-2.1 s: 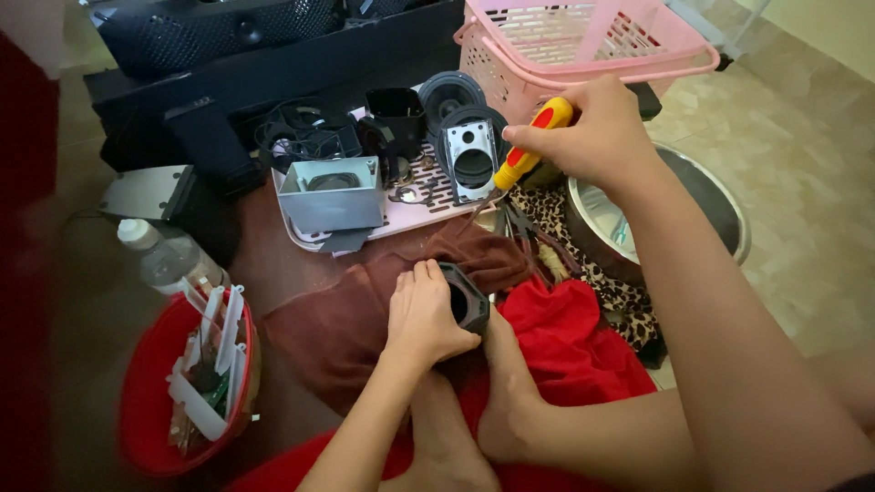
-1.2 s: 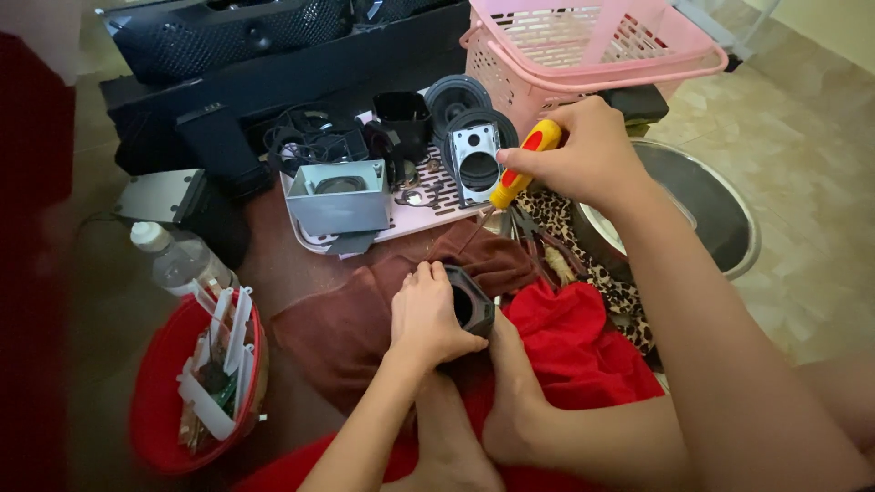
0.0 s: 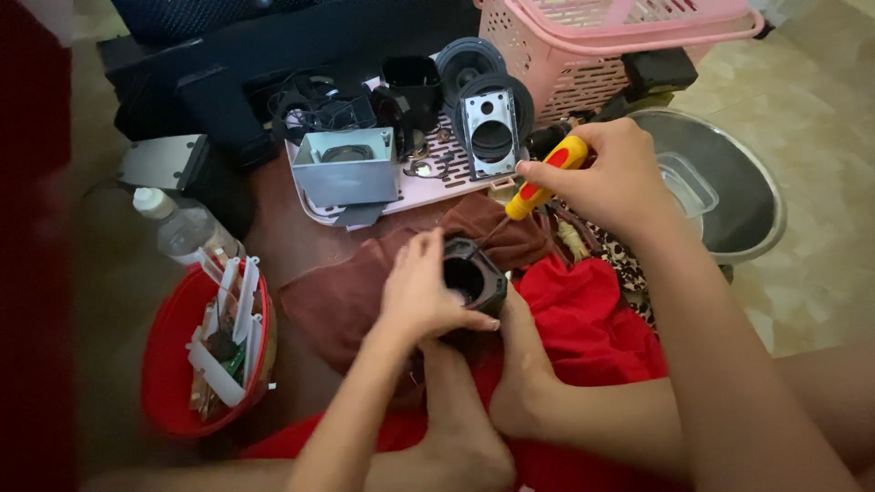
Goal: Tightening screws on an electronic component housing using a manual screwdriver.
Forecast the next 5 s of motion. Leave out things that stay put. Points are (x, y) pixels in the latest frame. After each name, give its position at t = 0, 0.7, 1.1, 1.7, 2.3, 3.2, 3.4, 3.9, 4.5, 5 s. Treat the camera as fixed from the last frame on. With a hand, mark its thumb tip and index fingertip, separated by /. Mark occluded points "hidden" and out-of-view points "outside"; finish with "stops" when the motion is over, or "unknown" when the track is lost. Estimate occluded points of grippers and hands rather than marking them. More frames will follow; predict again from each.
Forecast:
yellow and red screwdriver: (532, 193) (523, 199) (524, 200) (524, 200) (532, 190) (558, 177) (562, 176) (559, 176) (545, 179) (603, 153)
left hand: (485, 329)/(433, 235) (475, 338)/(426, 261) (474, 338)/(419, 263) (472, 340)/(418, 263) (472, 344)/(421, 266) (504, 329)/(450, 239) (495, 312)/(453, 242) (494, 317)/(452, 242) (499, 315)/(454, 241) (494, 180)/(424, 154)
right hand: (531, 170)/(556, 165) (525, 175)/(547, 171) (530, 173)/(551, 168) (529, 175)/(549, 168) (536, 166)/(559, 160) (565, 149)/(596, 157) (568, 149)/(600, 156) (566, 149)/(598, 156) (552, 152)/(579, 151) (618, 120)/(650, 135)

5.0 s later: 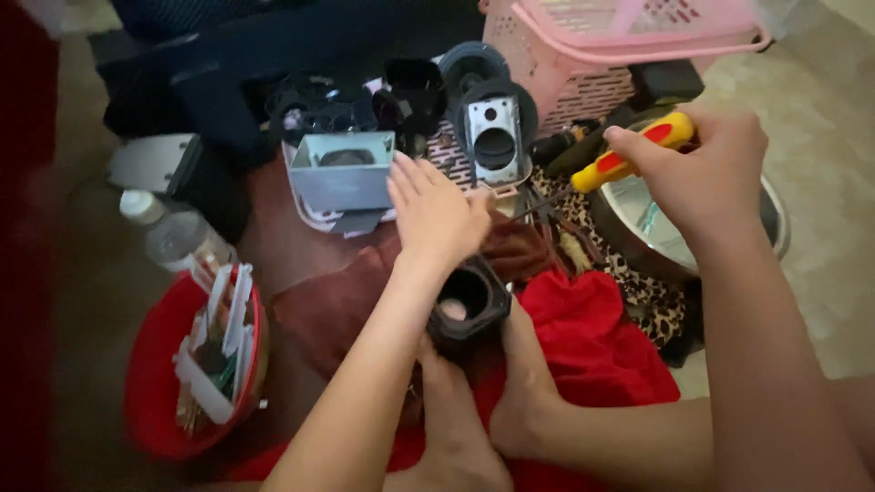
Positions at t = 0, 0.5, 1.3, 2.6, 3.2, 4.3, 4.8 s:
yellow and red screwdriver: (606, 168) (631, 168) (620, 166) (557, 249) (587, 227) (479, 289) (444, 327)
black speaker housing with red ring: (468, 302) (468, 302) (447, 292) (480, 291) (457, 309) (369, 247) (348, 261)
left hand: (493, 192)/(421, 164) (501, 212)/(450, 188) (523, 258)/(472, 228) (522, 290)/(458, 267) (451, 266)/(432, 261) (363, 259)/(305, 199) (340, 277)/(287, 209)
right hand: (621, 135)/(653, 151) (654, 143)/(682, 166) (643, 141)/(664, 165) (561, 220)/(585, 242) (611, 217)/(617, 240) (466, 304)/(458, 297) (429, 304)/(417, 333)

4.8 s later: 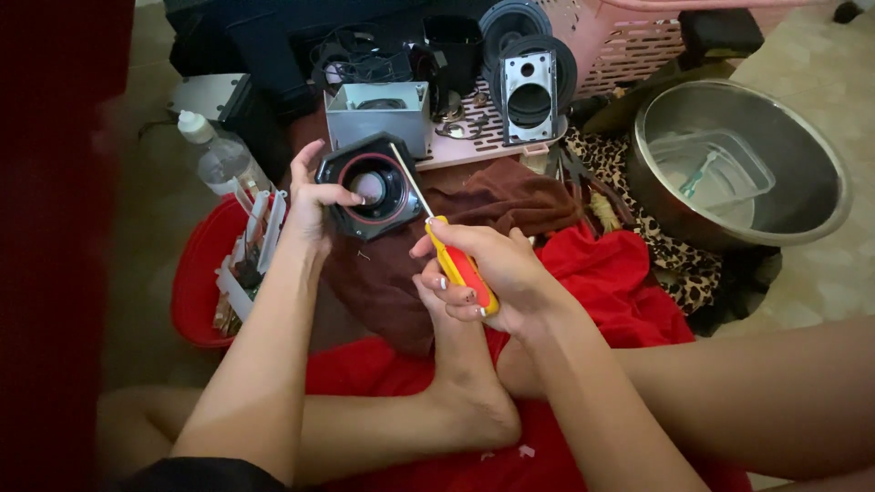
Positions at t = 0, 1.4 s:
yellow and red screwdriver: (447, 243) (481, 250)
black speaker housing with red ring: (369, 186) (389, 225)
left hand: (363, 207)/(322, 142) (377, 241)/(346, 174)
right hand: (435, 219)/(422, 248) (479, 227)/(458, 253)

